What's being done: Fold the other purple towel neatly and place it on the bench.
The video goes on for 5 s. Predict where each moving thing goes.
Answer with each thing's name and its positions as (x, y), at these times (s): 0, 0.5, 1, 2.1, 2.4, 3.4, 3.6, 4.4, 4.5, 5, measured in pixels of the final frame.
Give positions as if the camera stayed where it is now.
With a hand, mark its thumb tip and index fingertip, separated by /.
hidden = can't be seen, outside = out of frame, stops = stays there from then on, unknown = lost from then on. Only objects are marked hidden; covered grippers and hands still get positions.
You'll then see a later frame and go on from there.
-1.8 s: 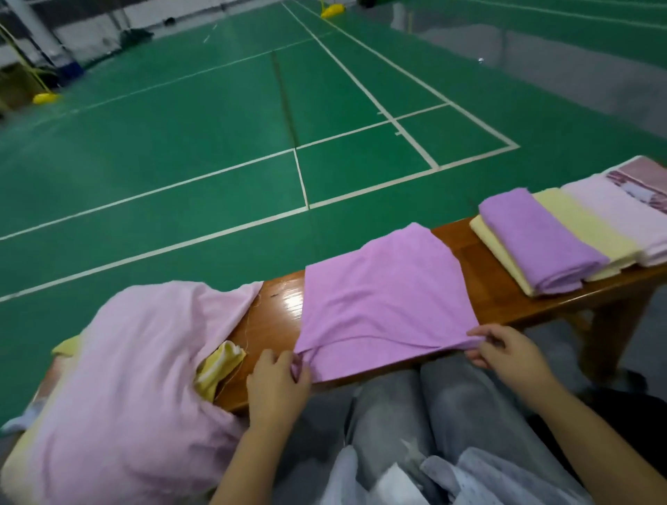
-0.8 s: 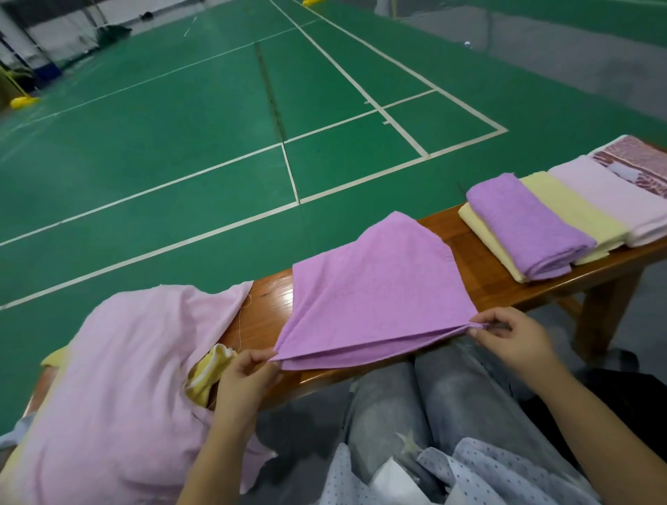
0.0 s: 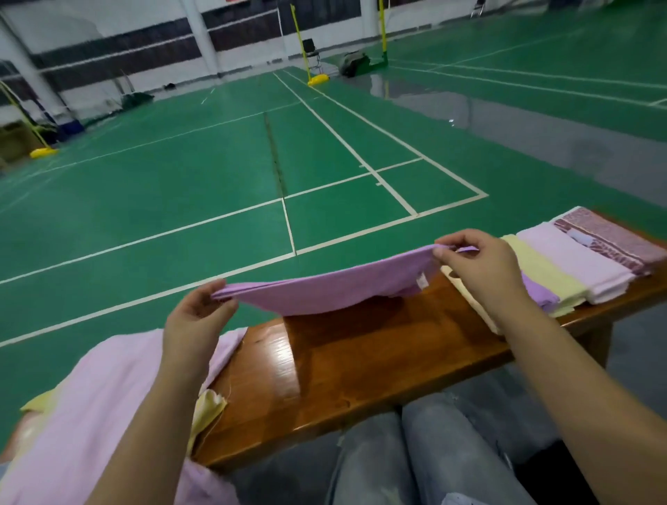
purple towel: (339, 286) (348, 274) (314, 278) (357, 354) (350, 360) (339, 309) (344, 302) (358, 361) (354, 354) (367, 332)
left hand: (235, 303)/(227, 282) (164, 204)/(159, 201) (174, 228)/(163, 220) (345, 314)/(342, 312) (342, 312)/(346, 306) (314, 315)/(306, 297) (289, 273)/(289, 256) (294, 252)/(301, 257) (299, 244)/(298, 248) (328, 353)/(338, 344)
right hand: (436, 249)/(436, 243) (445, 135)/(443, 127) (438, 148)/(441, 141) (354, 300)/(354, 294) (345, 308)/(341, 296) (360, 244)/(352, 227) (383, 217)/(381, 198) (402, 234)/(399, 219) (396, 227)/(395, 213) (422, 320)/(415, 306)

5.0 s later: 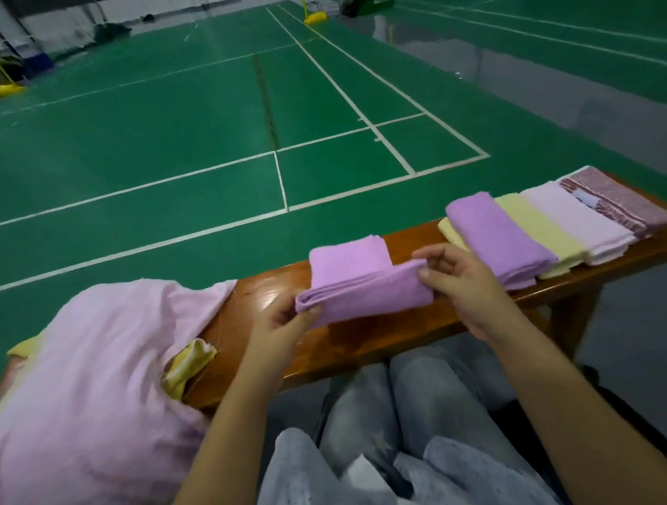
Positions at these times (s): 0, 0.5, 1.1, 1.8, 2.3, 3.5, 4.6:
purple towel: (360, 283) (366, 330) (358, 308) (357, 324) (359, 322) (323, 327) (459, 277)
left hand: (319, 303)/(329, 294) (323, 334)/(331, 330) (331, 281)/(313, 260) (321, 360)/(328, 343) (318, 310)/(314, 315) (302, 331)/(303, 341) (454, 267)/(451, 257)
right hand: (418, 273)/(412, 258) (414, 315)/(409, 305) (370, 268)/(370, 254) (405, 349)/(395, 341) (393, 303)/(398, 300) (334, 315)/(343, 301) (470, 270)/(456, 273)

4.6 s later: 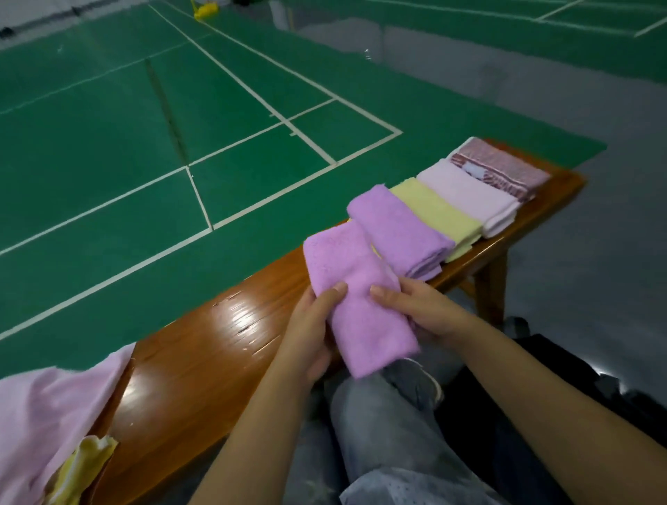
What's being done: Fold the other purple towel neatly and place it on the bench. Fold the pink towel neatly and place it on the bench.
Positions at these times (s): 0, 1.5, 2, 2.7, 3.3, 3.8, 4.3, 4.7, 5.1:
purple towel: (356, 297) (440, 200) stops
light pink towel: (47, 416) (47, 416) outside outside (203, 399) (255, 375) (236, 396) (220, 399) (223, 411)
left hand: (348, 287)/(348, 272) (126, 381)/(130, 373) outside outside (216, 371)/(210, 385) (248, 365)/(246, 340) (217, 385)/(218, 395) (182, 358)/(165, 359) (187, 369)/(196, 391)
right hand: (360, 291)/(357, 289) (199, 348)/(198, 333) (109, 470)/(112, 457) (83, 497)/(88, 490) (295, 267)/(292, 270) (322, 309)/(328, 274) (308, 292)/(318, 294) (249, 361)/(256, 351) (256, 341)/(252, 313)

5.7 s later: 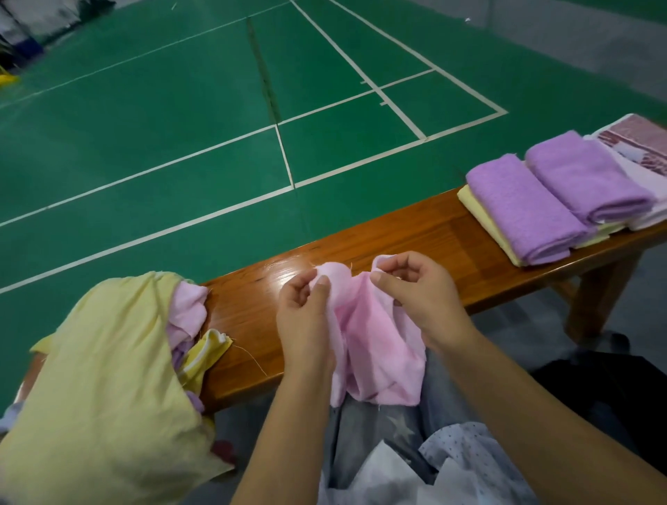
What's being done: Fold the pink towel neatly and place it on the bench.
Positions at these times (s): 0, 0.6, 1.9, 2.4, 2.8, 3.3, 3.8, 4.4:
light pink towel: (370, 338) (390, 349) (399, 324) (376, 277) (381, 300) (380, 293) (368, 280) (385, 195)
left hand: (322, 278)/(317, 269) (372, 286)/(376, 270) (369, 259)/(369, 261) (306, 267)/(321, 260) (309, 303)/(304, 309) (290, 253)/(296, 260) (259, 251)/(256, 263) (173, 115)/(171, 131)
right hand: (372, 272)/(379, 266) (380, 271)/(373, 263) (497, 267)/(481, 259) (462, 227)/(449, 222) (466, 293)/(455, 283) (481, 271)/(469, 262) (489, 222)/(481, 210) outside

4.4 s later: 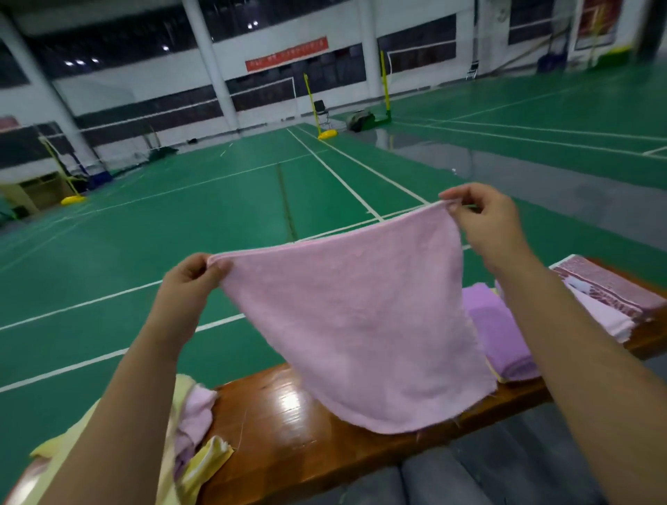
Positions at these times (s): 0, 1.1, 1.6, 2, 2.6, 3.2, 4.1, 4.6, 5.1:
light pink towel: (370, 318) (375, 398) (373, 419) (371, 427) (377, 404) (378, 386) (343, 311) (356, 344) (328, 272)
left hand: (232, 261)/(229, 271) (311, 326)/(314, 332) (363, 355)/(363, 357) (350, 362)/(363, 346) (363, 406)/(356, 363) (317, 350)/(304, 347) (294, 256)/(294, 254) (264, 260)/(273, 259) (269, 246)/(271, 244)
right hand: (451, 205)/(439, 196) (387, 300)/(387, 287) (357, 347)/(364, 332) (348, 354)/(346, 337) (368, 327)/(367, 297) (407, 298)/(407, 278) (394, 225)/(391, 212) (397, 228)/(394, 214) (381, 220)/(377, 205)

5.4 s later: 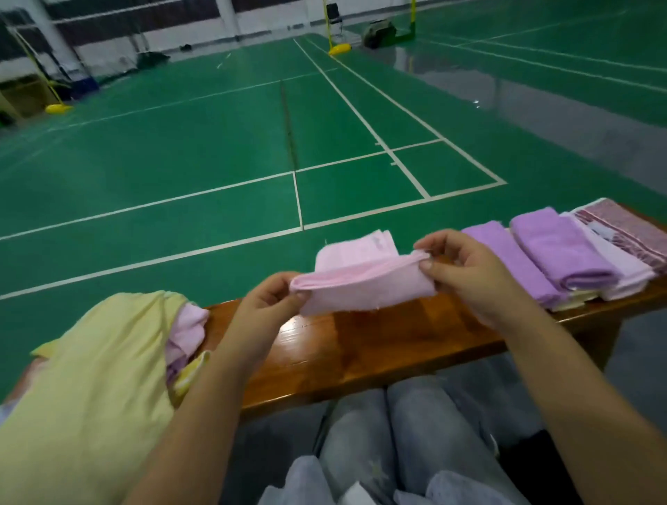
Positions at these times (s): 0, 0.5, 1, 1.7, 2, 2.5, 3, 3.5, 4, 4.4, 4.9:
light pink towel: (362, 276) (375, 355) (370, 347) (368, 342) (362, 334) (364, 341) (365, 350) (359, 356) (345, 355) (344, 373) (414, 352)
left hand: (313, 288)/(317, 283) (318, 363)/(329, 357) (326, 304)/(328, 306) (319, 303)/(314, 307) (363, 382)/(358, 328) (331, 382)/(344, 357) (329, 338)/(321, 336) (323, 324)/(310, 333) (314, 367)/(319, 387) (346, 376)/(342, 386) (419, 353)/(396, 331)
right hand: (420, 266)/(416, 250) (427, 356)/(418, 342) (403, 290)/(400, 280) (392, 286)/(393, 277) (373, 342)/(369, 322) (405, 370)/(392, 358) (399, 329)/(406, 335) (395, 346)/(404, 347) (357, 338)/(364, 317) (355, 364)/(367, 345) (428, 329)/(411, 346)

